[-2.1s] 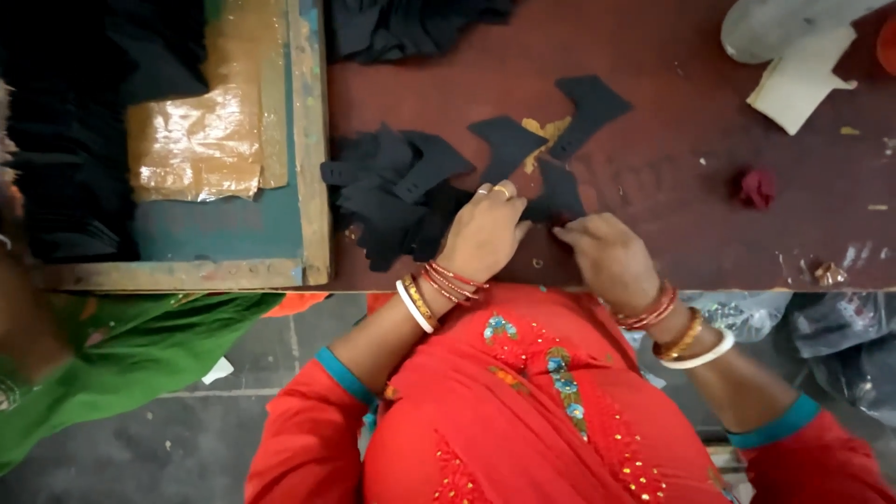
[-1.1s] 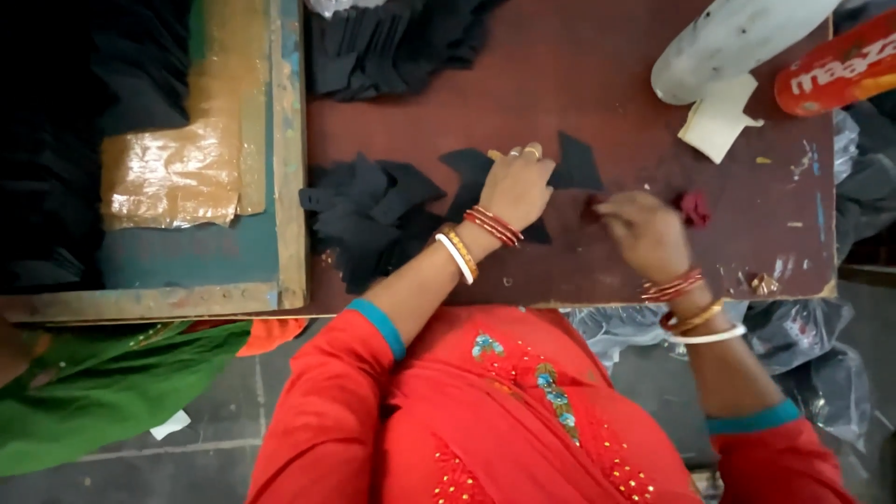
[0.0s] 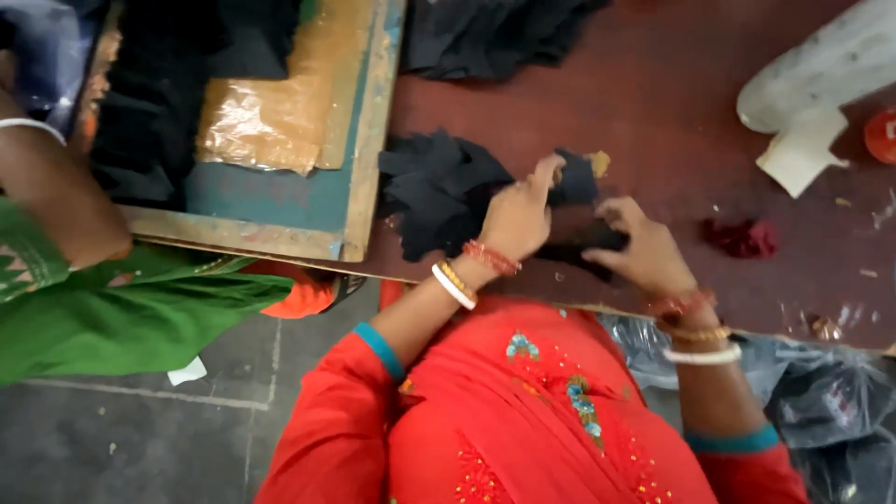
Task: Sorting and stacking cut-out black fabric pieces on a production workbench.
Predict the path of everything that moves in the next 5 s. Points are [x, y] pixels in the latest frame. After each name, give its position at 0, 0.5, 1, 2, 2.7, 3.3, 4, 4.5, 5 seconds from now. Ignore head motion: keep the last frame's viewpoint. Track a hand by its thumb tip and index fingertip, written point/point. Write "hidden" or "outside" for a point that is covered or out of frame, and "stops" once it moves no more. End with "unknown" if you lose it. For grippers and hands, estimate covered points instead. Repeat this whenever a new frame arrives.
black fabric cut-out: [588, 245] [534, 169] [512, 169] [486, 159] hidden hidden hidden hidden hidden
stack of black fabric pieces: [451, 207] [456, 195] [436, 214] [451, 226] [467, 236] [513, 261] [531, 206] [536, 218] [530, 207]
left hand: [540, 204]/[552, 164] [454, 225]/[426, 197] [445, 248]/[394, 209] [449, 258]/[405, 223] [481, 270]/[436, 223] [503, 289]/[485, 228] [520, 228]/[513, 170] [521, 239]/[517, 198] [505, 229]/[505, 177]
right hand: [587, 254]/[607, 209] [517, 203]/[509, 135] [507, 197]/[505, 154] [474, 173]/[475, 151] [487, 275]/[495, 194] [530, 291]/[526, 224] [534, 245]/[546, 171] [544, 239]/[550, 196] [531, 229]/[535, 179]

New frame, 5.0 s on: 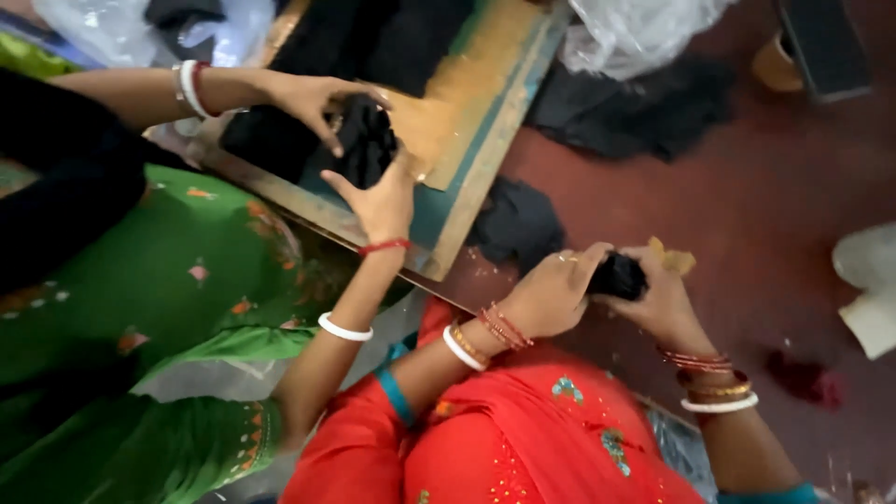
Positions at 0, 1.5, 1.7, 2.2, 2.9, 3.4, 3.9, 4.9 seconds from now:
small stack of black fabric pieces: [515, 224] [515, 224] [515, 224] [550, 225] [564, 237] [565, 249] [571, 241] [626, 252]
left hand: [582, 288]/[598, 241] [482, 287]/[482, 267] [503, 251]/[492, 225] [548, 258]/[498, 197] [531, 246]/[522, 229] [544, 273]/[527, 214] [553, 276]/[522, 191] [590, 272]/[592, 230]
right hand: [603, 295]/[620, 251] [493, 97]/[504, 60] [540, 189]/[535, 169] [564, 213]/[568, 200] [557, 217]/[572, 176] [560, 230]/[569, 209] [577, 247]/[591, 198] [632, 259]/[651, 197]

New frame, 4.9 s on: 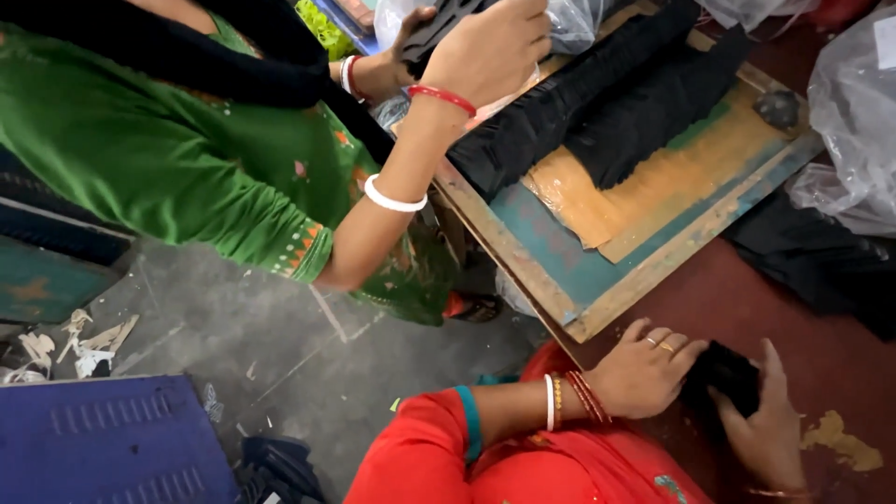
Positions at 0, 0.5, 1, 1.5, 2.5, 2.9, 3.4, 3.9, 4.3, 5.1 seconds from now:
small stack of black fabric pieces: [724, 381] [725, 386] [717, 379] [712, 352] [684, 348] [666, 359] [552, 146] [573, 130] [566, 163] [566, 163]
left hand: [677, 380]/[699, 343] [679, 384]/[714, 347] [687, 376]/[709, 342] [656, 382]/[684, 333] [638, 351]/[667, 318] [627, 351]/[653, 309] [517, 206]/[502, 157] [516, 128]/[542, 89] [551, 153]/[567, 106] [587, 194]/[598, 158]
right hand: [719, 392]/[771, 344] [716, 386]/[742, 350] [711, 390]/[737, 349] [703, 415]/[737, 394] [667, 367]/[726, 319] [646, 366]/[679, 338] [547, 163]/[576, 149] [564, 165]/[603, 144] [580, 128]/[609, 134] [850, 339]/[850, 330]

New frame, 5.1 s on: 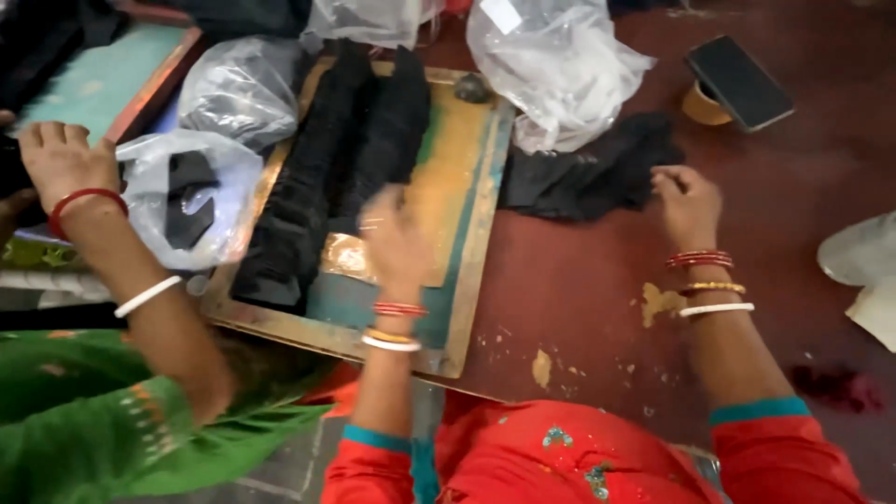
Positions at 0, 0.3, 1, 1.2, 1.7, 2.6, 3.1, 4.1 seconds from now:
bunch of black fabric pieces: [567, 182] [567, 182] [568, 183] [589, 202] [608, 256] [598, 258] [664, 271] [697, 232]
left hand: [409, 216]/[394, 187] [539, 197]/[523, 168] [535, 216]/[539, 193] [562, 230]/[531, 183] [591, 283]/[581, 217] [580, 290]/[578, 240] [580, 292]/[571, 250] [708, 495]/[732, 468]
right hand: [658, 173]/[654, 167] [580, 184]/[612, 173] [552, 192]/[567, 186] [585, 227]/[595, 194] [594, 287]/[595, 256] [588, 281]/[592, 258] [652, 285]/[657, 277] [659, 260]/[692, 249]

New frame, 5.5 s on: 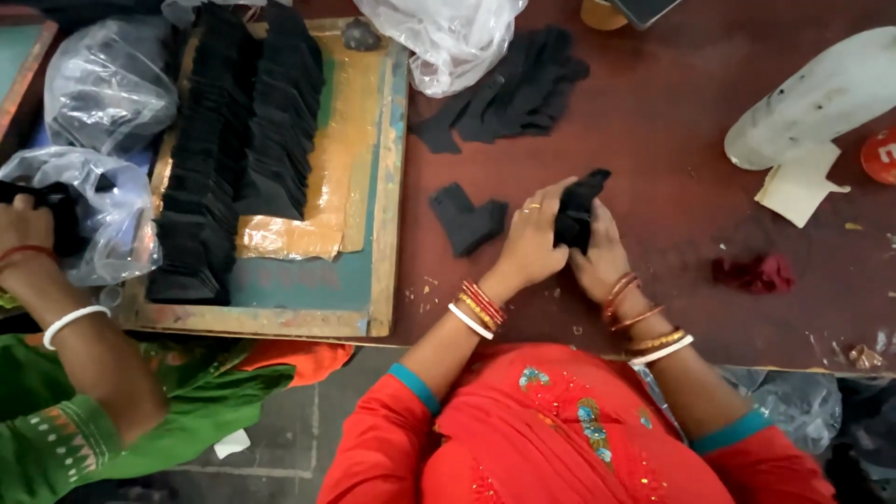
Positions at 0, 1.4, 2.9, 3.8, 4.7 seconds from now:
bunch of black fabric pieces: [578, 210] [458, 201] [459, 217] [535, 160] [534, 199]
left hand: [561, 237]/[566, 179] [418, 235]/[411, 219] [469, 252]/[461, 247] [529, 207]/[504, 141] [547, 233]/[498, 185]
right hand: [576, 241]/[580, 184] [472, 234]/[478, 207] [470, 246]/[476, 198] [545, 201]/[533, 133] [642, 244]/[640, 212]

